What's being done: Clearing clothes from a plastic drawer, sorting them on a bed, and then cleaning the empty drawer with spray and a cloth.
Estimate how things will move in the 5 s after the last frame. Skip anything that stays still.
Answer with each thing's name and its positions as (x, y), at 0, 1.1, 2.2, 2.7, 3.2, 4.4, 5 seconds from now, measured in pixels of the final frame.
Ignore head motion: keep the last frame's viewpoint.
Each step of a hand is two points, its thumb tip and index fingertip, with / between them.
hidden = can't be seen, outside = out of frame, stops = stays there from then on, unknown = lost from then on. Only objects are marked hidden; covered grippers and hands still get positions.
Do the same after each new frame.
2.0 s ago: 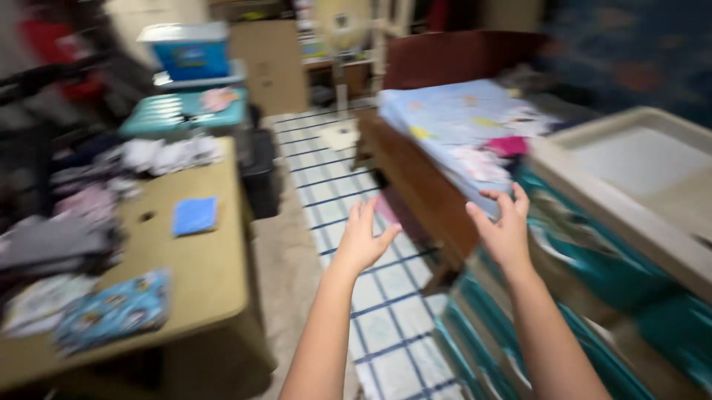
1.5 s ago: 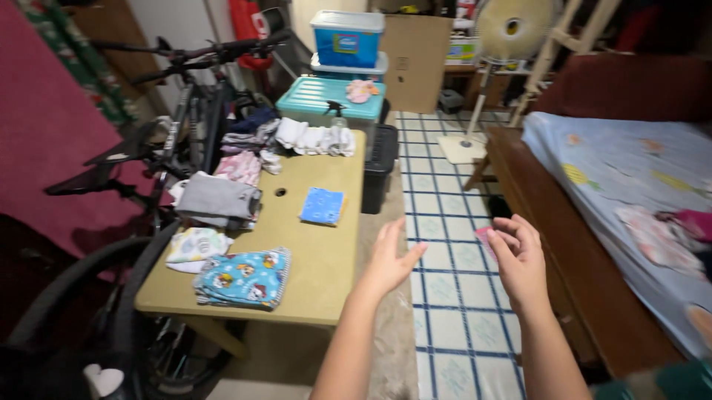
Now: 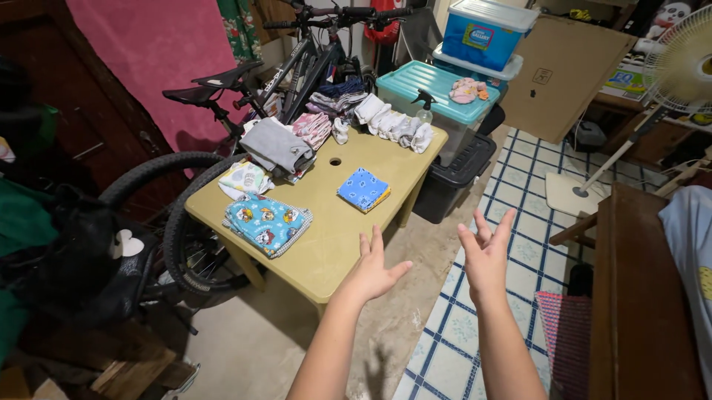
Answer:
folded blue patterned cloth: (364, 189) (364, 189) (369, 135) (363, 124) (363, 124) hidden hidden
left hand: (410, 265)/(371, 224) (335, 190)/(338, 196) (344, 166)/(348, 178) (336, 179)/(340, 187) (367, 163)/(374, 169) outside outside
right hand: (463, 229)/(514, 213) (386, 192)/(389, 195) (384, 151)/(378, 154) (377, 156)/(377, 157) (394, 169)/(392, 168) outside outside

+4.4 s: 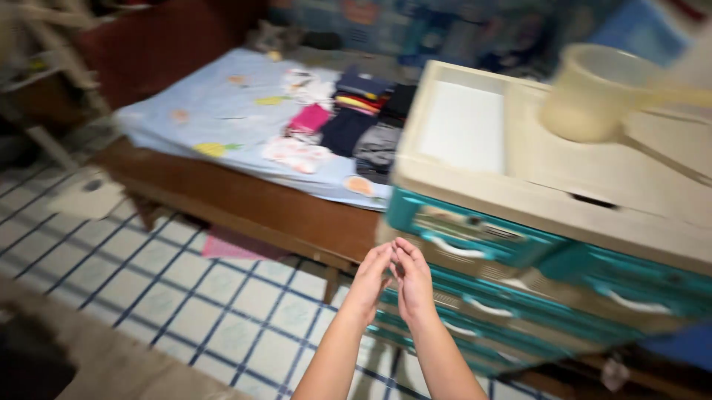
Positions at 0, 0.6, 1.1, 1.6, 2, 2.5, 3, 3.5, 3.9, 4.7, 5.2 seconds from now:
wide plastic drawer with teal front: (495, 306) (495, 306) (463, 233) (465, 226) (466, 231) (444, 209) (444, 209) (417, 227) (417, 227) (401, 262) (368, 278)
left hand: (384, 250)/(392, 245) (406, 222)/(405, 223) (394, 225)/(381, 222) (378, 257)/(370, 230) (376, 264)/(374, 235) (378, 267)/(368, 233) (344, 244)/(324, 222) (327, 237)/(309, 213) (317, 223)/(309, 217) (301, 244)/(295, 242) (264, 250)/(257, 256)
right hand: (401, 251)/(398, 241) (421, 272)/(437, 264) (419, 280)/(441, 268) (419, 289)/(435, 288) (454, 284)/(440, 296) (499, 264)/(502, 262) (491, 289)/(518, 278) (508, 281)/(541, 277) (514, 280)/(539, 278) (514, 302)/(521, 312) (497, 313)/(503, 321)

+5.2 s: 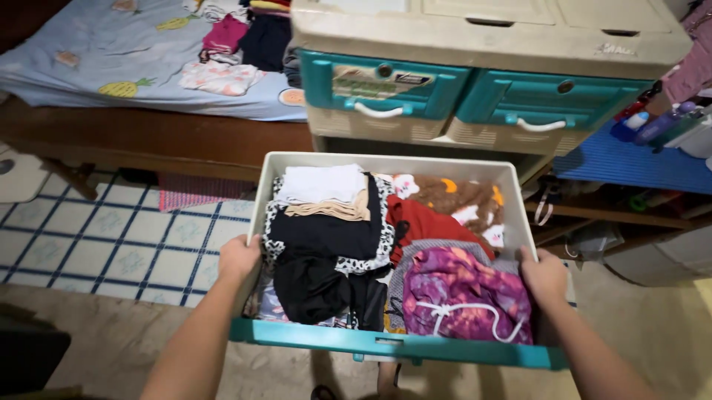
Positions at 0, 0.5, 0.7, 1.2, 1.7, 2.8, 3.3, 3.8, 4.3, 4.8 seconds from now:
wide plastic drawer with teal front: (392, 256) (297, 288) (262, 290) (186, 289) (154, 257) (157, 154) (149, 148) (147, 157) stops
purple tie-dye and gray shorts stack: (464, 293) (464, 293) (464, 293) (464, 293) (464, 293) (464, 293) (464, 293) (464, 293) (173, 141) (183, 154)
left hand: (259, 235)/(253, 242) (148, 315)/(143, 320) (100, 356)/(95, 362) outside outside outside outside (72, 108)/(55, 86) (153, 136)/(151, 117) (153, 143)/(149, 133)
right hand: (522, 248)/(527, 254) (432, 219)/(439, 221) (391, 200)/(400, 203) (293, 178)/(308, 185) (255, 168)/(272, 176) (249, 113)/(259, 128) (218, 129)/(230, 128) (173, 133)/(183, 109) (192, 144)/(198, 126) (205, 150)/(212, 141)

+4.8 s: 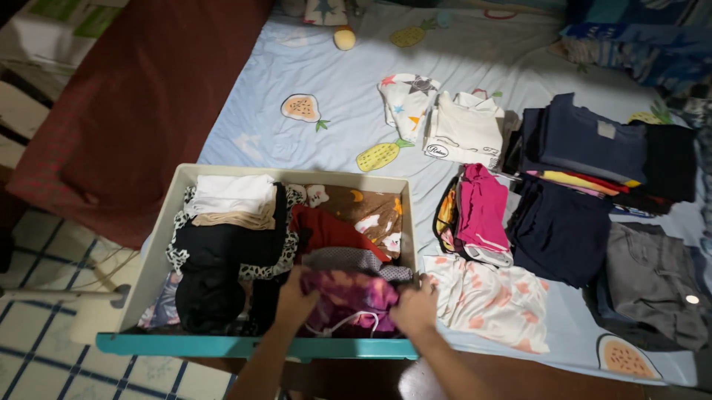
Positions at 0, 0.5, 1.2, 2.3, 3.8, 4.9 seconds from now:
wide plastic drawer with teal front: (278, 261) (278, 261) (278, 261) (278, 261) (287, 258) (262, 268)
purple tie-dye and gray shorts stack: (350, 298) (342, 304) (336, 262) (366, 318) (383, 140) (383, 140)
red shorts: (334, 233) (334, 233) (334, 233) (334, 233) (334, 233) (332, 270)
left hand: (319, 290)/(310, 272) (308, 288)/(288, 259) (239, 215)/(251, 209) (272, 251)/(271, 254) (349, 285)/(344, 295) (312, 261)/(310, 244)
right hand: (395, 309)/(397, 288) (381, 304)/(379, 287) (357, 221)/(349, 217) (395, 329)/(384, 326) (401, 222)/(405, 205) (346, 278)/(352, 269)

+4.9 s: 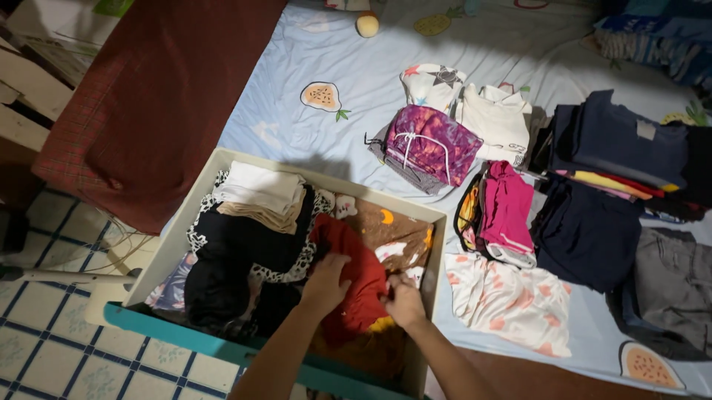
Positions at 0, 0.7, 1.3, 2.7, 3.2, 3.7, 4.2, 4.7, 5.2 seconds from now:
red shorts: (354, 278) (374, 218) (357, 228) (347, 228) (344, 241) (341, 245) (367, 143) (342, 71) (342, 71)
clothes stack with brown ghost-print top: (389, 236) (389, 236) (389, 236) (389, 236) (389, 236) (389, 236) (389, 236) (389, 236) (315, 189)
left hand: (350, 280)/(347, 261) (356, 213)/(346, 191) (339, 195)/(329, 175) (310, 213)/(314, 221) (312, 258)/(299, 254) (318, 255)/(305, 249) (295, 181)/(299, 176) (303, 227)/(295, 242) (295, 240)/(287, 241)
right hand: (382, 296)/(389, 287) (414, 205)/(429, 171) (387, 211)/(386, 207) (369, 249)/(382, 240) (366, 238)/(395, 212) (371, 253)/(379, 245) (380, 126)/(375, 116) (414, 147)/(407, 142) (352, 231)/(355, 234)

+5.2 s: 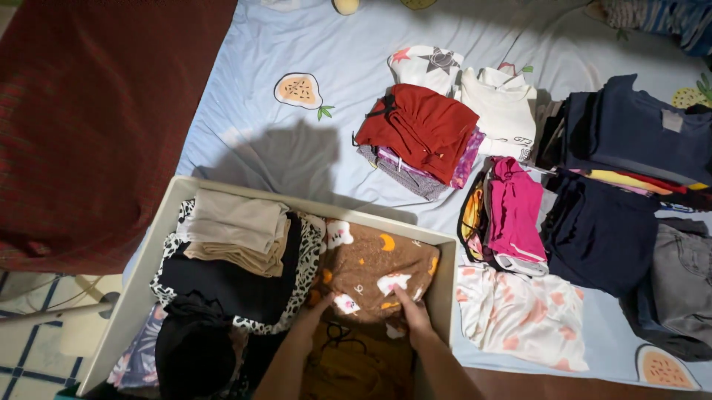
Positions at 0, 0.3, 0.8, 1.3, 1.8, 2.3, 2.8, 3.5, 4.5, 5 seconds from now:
clothes stack with brown ghost-print top: (378, 272) (363, 278) (361, 285) (353, 212) (288, 124) (293, 130) stops
folded white and beige garments: (236, 231) (236, 231) (236, 231) (236, 231) (236, 231) (236, 231) (236, 231) (229, 210) (294, 189) (424, 210)
left hand: (332, 297)/(319, 292) (317, 283)/(312, 287) (308, 278)/(326, 283) (285, 217)/(303, 220) (234, 143)/(237, 150) (250, 201)/(211, 186) (282, 245)/(239, 215) (286, 262)/(262, 216) (320, 229)/(313, 208) (392, 231)/(382, 224)
right hand: (397, 287)/(396, 283) (397, 283)/(381, 292) (406, 268)/(399, 283) (436, 204)/(407, 207) (346, 134)/(333, 136) (330, 196)/(324, 202) (299, 229)/(299, 221) (303, 239)/(298, 229) (345, 208)/(334, 213) (448, 229)/(445, 229)

